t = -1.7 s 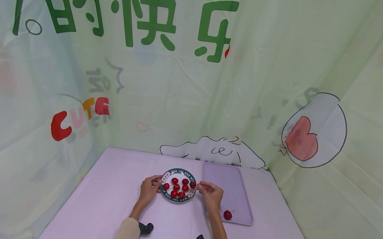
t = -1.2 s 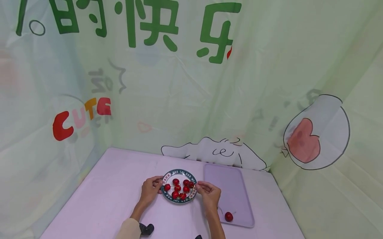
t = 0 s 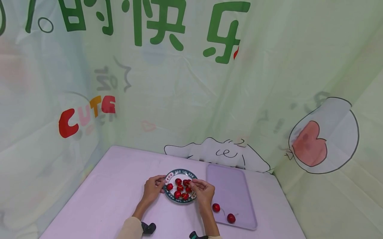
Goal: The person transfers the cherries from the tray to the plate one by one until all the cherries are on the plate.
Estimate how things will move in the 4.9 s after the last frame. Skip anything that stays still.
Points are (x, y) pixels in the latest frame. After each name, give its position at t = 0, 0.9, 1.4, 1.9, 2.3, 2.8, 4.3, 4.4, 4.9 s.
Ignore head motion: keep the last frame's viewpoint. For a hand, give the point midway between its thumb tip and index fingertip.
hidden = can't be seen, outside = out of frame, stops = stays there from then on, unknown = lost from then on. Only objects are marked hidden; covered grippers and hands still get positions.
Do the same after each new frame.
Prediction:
right hand: (201, 181) (196, 182) (197, 185) (209, 184) (219, 184) (229, 189) (232, 209) (232, 209) (231, 206)

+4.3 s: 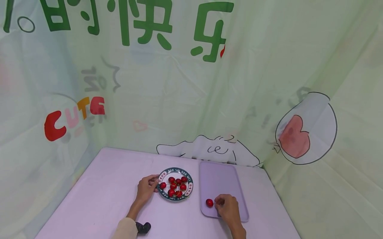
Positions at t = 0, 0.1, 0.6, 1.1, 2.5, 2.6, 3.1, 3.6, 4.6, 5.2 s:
red cherry: (209, 203) (209, 203) (206, 201) (206, 196) (206, 189) (206, 188) (205, 186) (200, 185) (188, 182) (181, 180)
right hand: (224, 204) (224, 204) (223, 200) (221, 196) (222, 189) (221, 189) (220, 187) (216, 186) (204, 183) (198, 179)

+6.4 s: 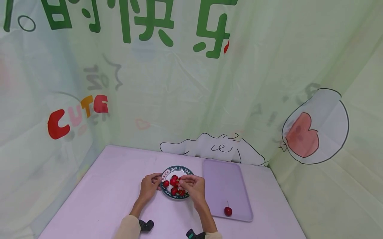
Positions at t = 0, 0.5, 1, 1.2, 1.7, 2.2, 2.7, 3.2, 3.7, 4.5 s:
red cherry: (174, 182) (169, 185) (169, 187) stops
right hand: (190, 178) (186, 180) (184, 181) (183, 181) (182, 181) (181, 180) (181, 180) (188, 179) (207, 178) (226, 183)

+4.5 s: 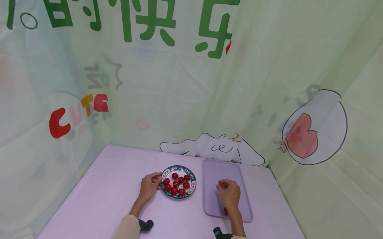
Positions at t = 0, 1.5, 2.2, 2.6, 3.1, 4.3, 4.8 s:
dark red cherry: (226, 211) (226, 211) (229, 212) (228, 211) (223, 205) (209, 192) (201, 189)
right hand: (226, 184) (236, 200) (235, 200) (235, 199) (233, 192) (222, 181) (216, 178)

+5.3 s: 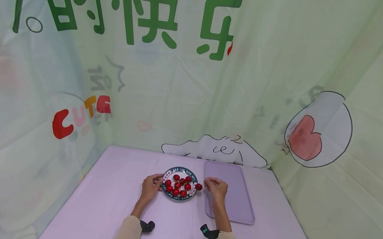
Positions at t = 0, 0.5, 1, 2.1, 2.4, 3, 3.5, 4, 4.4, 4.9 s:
dark red cherry: (199, 187) (197, 183) (193, 180) (187, 176) (186, 174) (184, 175) stops
right hand: (215, 178) (214, 176) (210, 174) (206, 170) (204, 169) (201, 169) (201, 171) (201, 173) (203, 174) (207, 174)

